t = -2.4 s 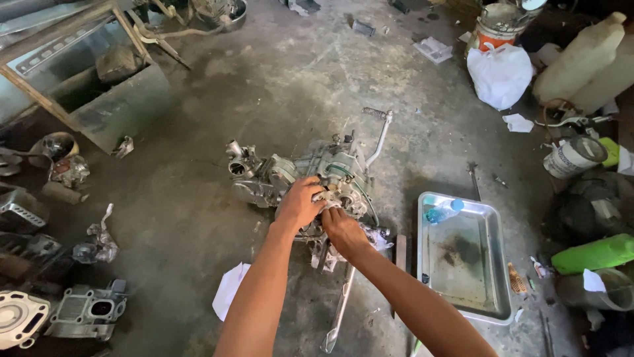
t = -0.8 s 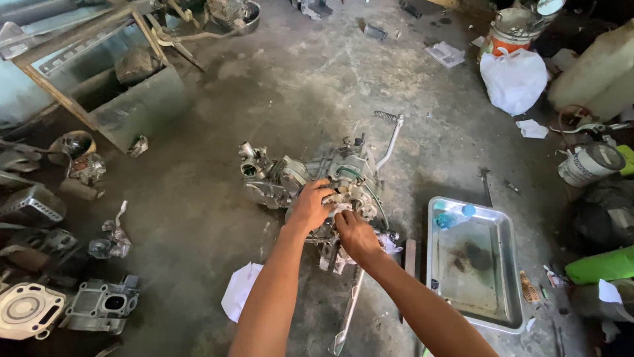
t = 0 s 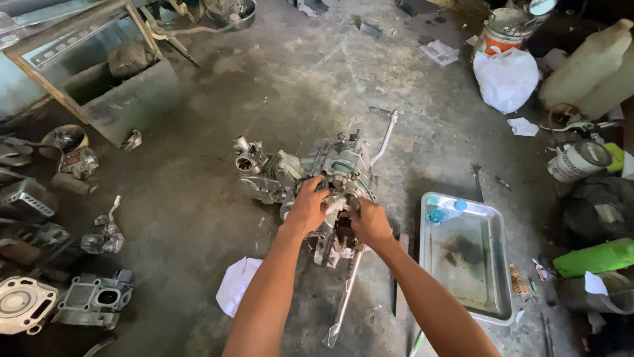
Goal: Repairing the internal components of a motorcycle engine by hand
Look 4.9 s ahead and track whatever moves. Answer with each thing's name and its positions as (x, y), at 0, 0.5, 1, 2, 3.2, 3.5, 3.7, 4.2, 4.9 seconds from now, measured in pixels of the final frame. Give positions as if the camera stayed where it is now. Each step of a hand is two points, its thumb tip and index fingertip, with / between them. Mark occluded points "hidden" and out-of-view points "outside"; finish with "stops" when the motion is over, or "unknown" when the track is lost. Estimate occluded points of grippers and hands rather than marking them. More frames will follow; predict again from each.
small dirty white rag: (335, 205) (336, 223) (334, 211) (334, 211) (338, 221) (338, 216) (335, 213) (332, 205) (335, 210)
thin dark metal scraper tool: (352, 203) (360, 225) (355, 226) hidden (357, 228) (357, 235) (358, 236) (365, 236) (364, 239)
left hand: (329, 201)/(329, 192) (330, 213)/(324, 209) (327, 204)/(326, 196) (330, 214)/(327, 207) (327, 216)/(327, 213) (326, 211)/(327, 204) (322, 206)/(326, 197) (325, 200)/(331, 192) (336, 213)/(330, 209)
right hand: (353, 209)/(356, 211) (354, 223)/(353, 217) (345, 226)/(345, 218) (338, 223)/(339, 216) (351, 229)/(350, 223) (351, 240)/(351, 232) (358, 241)/(355, 233) (369, 241)/(365, 237) (364, 245)/(360, 236)

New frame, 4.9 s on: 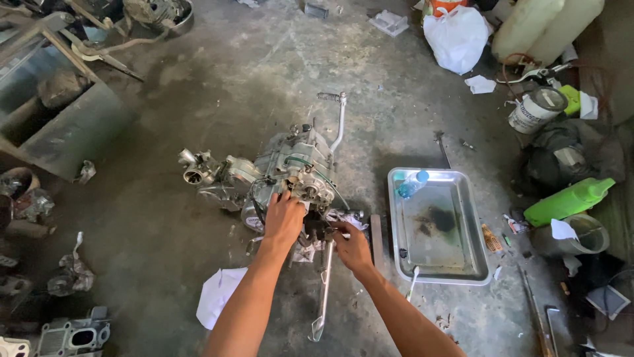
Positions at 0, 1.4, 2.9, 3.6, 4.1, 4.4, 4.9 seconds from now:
thin dark metal scraper tool: (336, 229) hidden (322, 206) (321, 214) (323, 214) (319, 215) (318, 214)
right hand: (336, 235)/(332, 227) (316, 216)/(317, 208) (318, 209)/(315, 205) (317, 215)/(314, 208) stops

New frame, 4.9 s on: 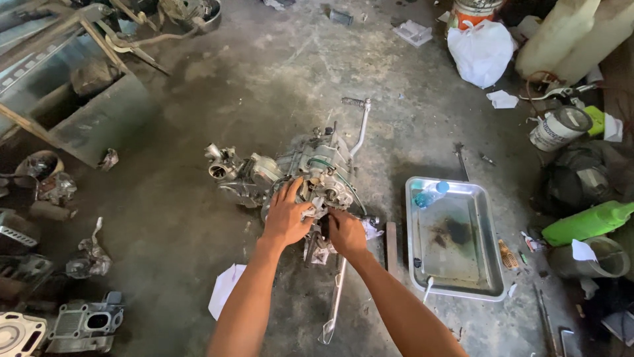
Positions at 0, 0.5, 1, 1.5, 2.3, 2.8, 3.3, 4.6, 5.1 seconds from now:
right hand: (330, 218)/(327, 211) (329, 217)/(327, 210) (324, 228)/(323, 220) (331, 234)/(329, 226) (342, 229)/(341, 217) (341, 227)/(336, 214) (339, 223)/(334, 213) (339, 215)/(332, 217) (328, 221)/(330, 218)

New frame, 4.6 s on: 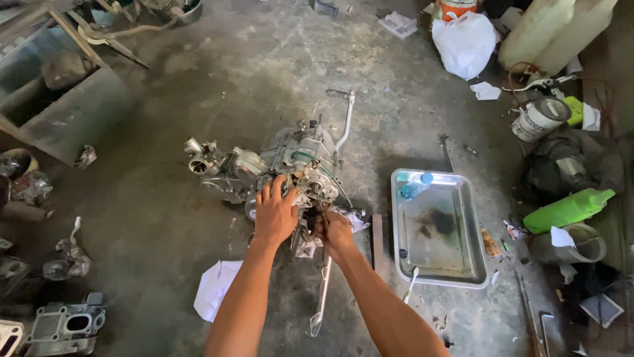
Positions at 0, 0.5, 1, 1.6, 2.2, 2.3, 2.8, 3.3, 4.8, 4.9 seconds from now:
small dirty white rag: (301, 200) (301, 200) (302, 201) (303, 200) (302, 201) (302, 201) (302, 201) (302, 204) (333, 212) (337, 214)
thin dark metal scraper tool: (323, 216) (323, 216) (323, 211) (322, 208) hidden hidden hidden (326, 207) (351, 216) (362, 219)
left hand: (295, 205)/(295, 193) (295, 206)/(295, 194) (296, 205)/(296, 194) (296, 206)/(297, 193) (295, 206)/(296, 194) (295, 206)/(295, 195) (296, 207)/(295, 196) (295, 206)/(295, 193) (320, 219)/(317, 218) (323, 214)/(316, 210)
right hand: (328, 209)/(320, 211) (317, 215)/(319, 213) (322, 212)/(315, 203) (323, 212)/(313, 204) (328, 209)/(323, 206) (328, 211)/(326, 213) (325, 219)/(322, 207) (331, 206)/(325, 202) (345, 218)/(343, 212) (359, 224)/(356, 219)

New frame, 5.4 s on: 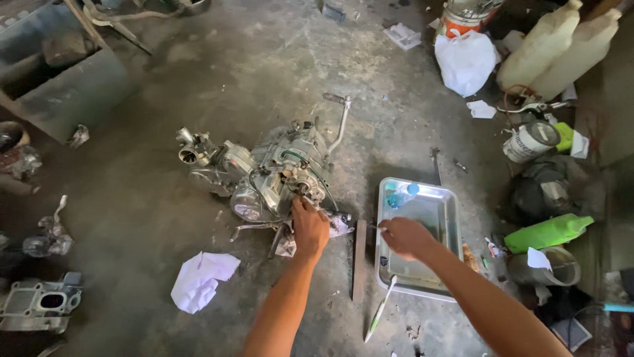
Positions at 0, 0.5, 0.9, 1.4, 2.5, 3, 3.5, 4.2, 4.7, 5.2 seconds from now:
small dirty white rag: hidden hidden hidden (319, 219) (340, 214) hidden hidden hidden (341, 223) hidden
thin dark metal scraper tool: (377, 227) (368, 227) (344, 208) (346, 204) (353, 204) (357, 206) (364, 209) (366, 209) (362, 210) (361, 214)
left hand: (320, 214)/(305, 200) (306, 203)/(307, 201) (318, 214)/(305, 199) (313, 213)/(308, 200) (342, 221)/(344, 217) (315, 226)/(304, 202) (311, 216)/(310, 201) (311, 205)/(311, 200) (333, 220)/(337, 218) (311, 211)/(302, 195)
right hand: (384, 232)/(380, 228) (368, 231)/(366, 228) (337, 207)/(336, 202) (342, 204)/(338, 199) (348, 205)/(344, 202) (354, 205)/(349, 203) (360, 209)/(356, 206) (362, 210)/(358, 206) (358, 211)/(354, 208) (357, 213)/(353, 212)

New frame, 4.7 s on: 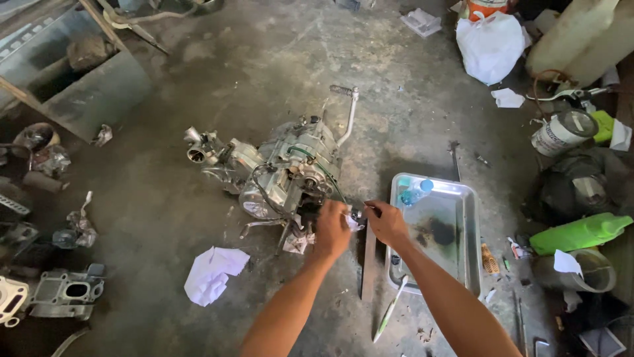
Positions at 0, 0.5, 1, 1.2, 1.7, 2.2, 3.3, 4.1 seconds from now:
thin dark metal scraper tool: (373, 208) (372, 212) (375, 213) (361, 213) (334, 214) (334, 212) (333, 212) (332, 206)
left hand: (343, 218)/(346, 216) (321, 208)/(313, 192) (325, 213)/(326, 199) (329, 223)/(323, 209) (309, 228)/(302, 207) (304, 218)/(306, 215) (304, 216)/(307, 213) (308, 221)/(306, 211)
right hand: (368, 209)/(365, 206) (367, 211)/(364, 210) (369, 213)/(368, 209) (354, 215)/(355, 208) (332, 215)/(329, 203) (331, 213)/(328, 204) (332, 211)/(327, 204) (335, 208)/(328, 202)

